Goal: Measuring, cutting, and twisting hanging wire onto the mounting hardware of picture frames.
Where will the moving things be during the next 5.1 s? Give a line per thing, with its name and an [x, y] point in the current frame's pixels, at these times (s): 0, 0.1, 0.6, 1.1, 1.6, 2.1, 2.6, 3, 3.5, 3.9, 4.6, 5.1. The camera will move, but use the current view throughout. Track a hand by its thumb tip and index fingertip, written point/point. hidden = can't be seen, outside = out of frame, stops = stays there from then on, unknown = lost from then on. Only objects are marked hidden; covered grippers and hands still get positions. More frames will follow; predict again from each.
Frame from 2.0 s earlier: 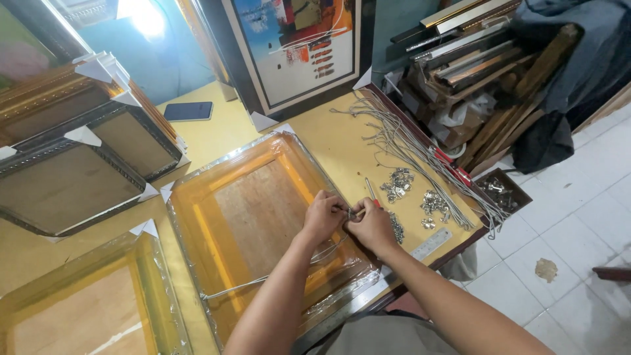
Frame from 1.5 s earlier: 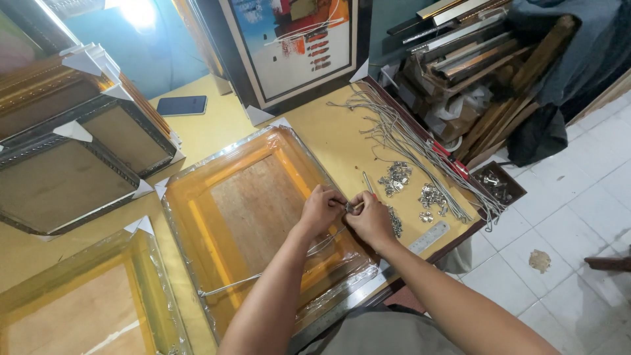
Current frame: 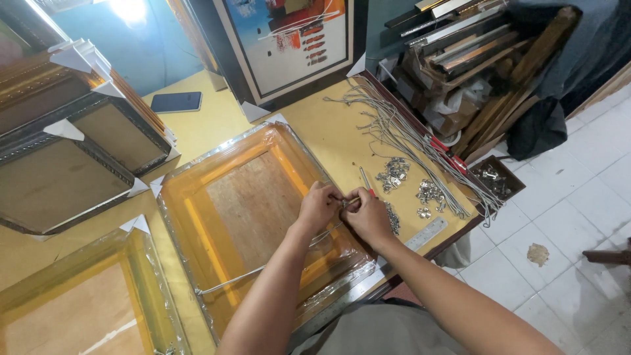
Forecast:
doubled gray hanging wire: [262, 268] [263, 268] [264, 266] [267, 263] [267, 262] [269, 261] [271, 260] [267, 262] [267, 263] [271, 257] stops
left hand: [339, 203]/[337, 199] [339, 204]/[337, 199] [339, 204]/[338, 200] [339, 203]/[339, 202] [339, 197]/[339, 195] [339, 195]/[338, 197] [341, 205]/[340, 202] [338, 199]/[335, 199] [343, 208]/[340, 202] [348, 201]/[347, 197] [356, 202]/[353, 192] [351, 199]/[349, 197]

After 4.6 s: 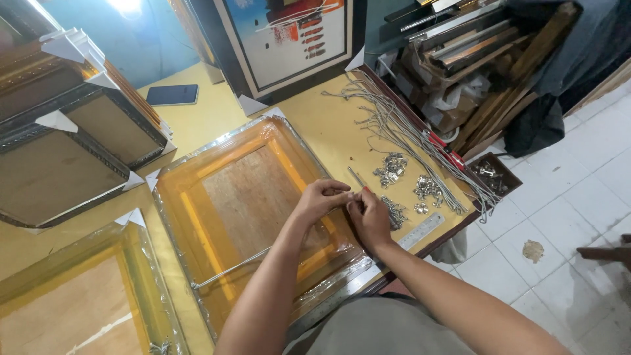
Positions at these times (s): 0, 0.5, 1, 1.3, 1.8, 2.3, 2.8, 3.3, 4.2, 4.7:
left hand: [354, 197]/[352, 186] [349, 194]/[348, 192] [351, 196]/[349, 194] [337, 205]/[339, 193] [333, 202]/[337, 195] [336, 200]/[338, 194] [338, 197]/[337, 195] [335, 190]/[334, 193] [338, 198]/[339, 196] [336, 199]/[337, 197]

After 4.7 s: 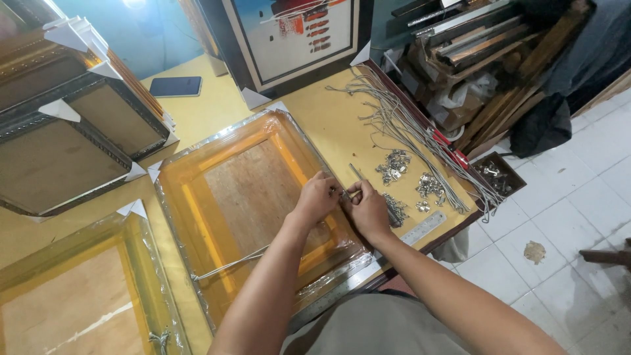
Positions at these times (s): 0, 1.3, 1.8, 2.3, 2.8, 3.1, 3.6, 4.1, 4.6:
doubled gray hanging wire: [266, 249] [263, 245] [271, 238] [271, 241] [277, 241] [277, 245] [185, 287] [10, 233] [293, 186]
left hand: [336, 194]/[338, 192] [338, 191]/[335, 176] [345, 183]/[335, 173] [321, 200]/[320, 192] [197, 285]/[196, 282] [189, 292]/[189, 293] [120, 278]/[139, 271] [215, 291]/[179, 270] [293, 219]/[295, 197]
right hand: [343, 203]/[351, 196] [345, 194]/[347, 196] [343, 196]/[343, 197] [338, 205]/[337, 198] [254, 257]/[244, 250] [238, 275]/[234, 264] [218, 297]/[193, 269] [57, 180]/[46, 210] [310, 174]/[295, 176]

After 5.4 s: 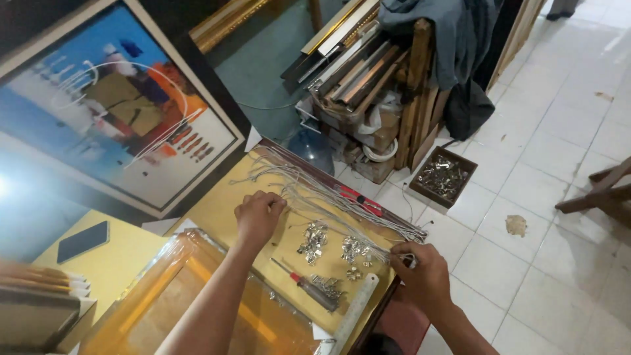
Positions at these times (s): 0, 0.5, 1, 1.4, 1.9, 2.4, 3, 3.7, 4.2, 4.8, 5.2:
doubled gray hanging wire: [340, 225] [350, 223] [337, 218] [345, 222] [336, 238] [342, 236] [362, 243] hidden hidden hidden hidden
left hand: [281, 201]/[282, 205] [322, 193]/[318, 178] [352, 246]/[356, 245] [349, 216]/[363, 219] [282, 202]/[286, 198] [302, 201]/[281, 207] [359, 238]/[373, 217] [388, 237]/[394, 237] [386, 255]/[391, 252] [388, 264]/[400, 250] [390, 265]/[399, 251]
right hand: [393, 260]/[393, 253] [394, 248]/[394, 242] [379, 252]/[382, 242] [377, 254]/[379, 248] [384, 270]/[386, 267] [409, 238]/[411, 230] [430, 235]/[421, 222] [443, 244]/[433, 232] [424, 244]/[424, 245] [426, 238]/[421, 237] [414, 239]/[410, 236]

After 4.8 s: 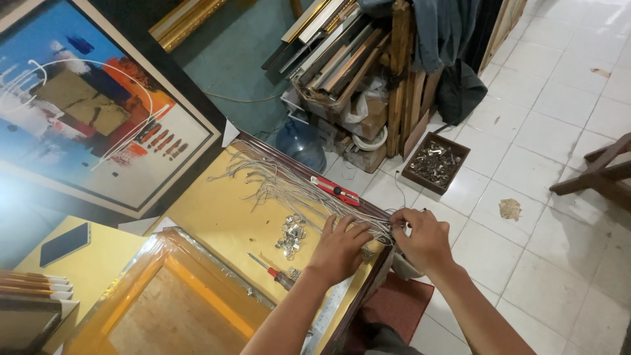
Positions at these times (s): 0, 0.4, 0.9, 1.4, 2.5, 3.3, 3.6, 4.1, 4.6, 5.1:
doubled gray hanging wire: hidden hidden [327, 207] [328, 207] [327, 207] [330, 199] [325, 179] [320, 154] [288, 211] outside
left hand: [360, 254]/[370, 240] [362, 254]/[370, 240] [366, 252]/[364, 250] [358, 254]/[366, 242] [360, 261]/[368, 248] [348, 240]/[340, 213] [345, 215]/[332, 206] [260, 162]/[268, 162] [198, 234]/[209, 227] outside
right hand: [395, 226]/[390, 225] [384, 227]/[381, 225] [393, 230]/[387, 229] [380, 229]/[382, 230] [385, 236]/[385, 230] [354, 175]/[354, 169] [324, 150]/[325, 140] [393, 132]/[384, 120] [375, 176]/[377, 170] [243, 299]/[237, 297]

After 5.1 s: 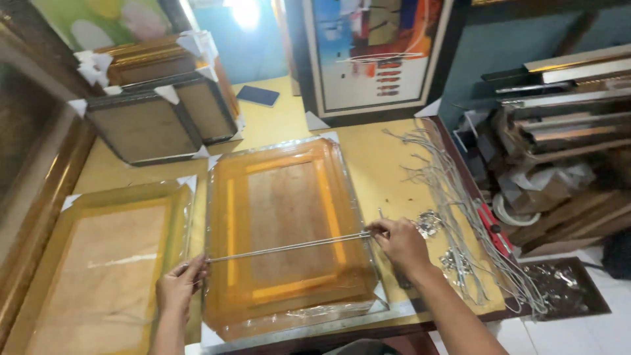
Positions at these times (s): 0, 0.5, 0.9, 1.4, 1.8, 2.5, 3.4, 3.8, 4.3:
doubled gray hanging wire: [291, 246] [277, 254] [281, 247] [399, 210] [477, 213] hidden hidden hidden hidden
doubled gray hanging wire: hidden hidden hidden hidden hidden [447, 213] [467, 221] [465, 223] [453, 224]
left hand: [203, 255]/[204, 259] [191, 268]/[191, 272] [192, 264]/[188, 263] [315, 164]/[312, 164] [430, 130]/[416, 123] [432, 225]/[433, 219] [455, 136]/[459, 142] [406, 146]/[410, 151] [380, 162]/[377, 164]
right hand: [372, 234]/[367, 229] [359, 235]/[357, 230] [370, 234]/[369, 231] [497, 263]/[496, 256] [535, 292]/[533, 282] [465, 282]/[467, 285] [521, 276]/[519, 264] [555, 299]/[549, 292] [545, 292]/[538, 298]

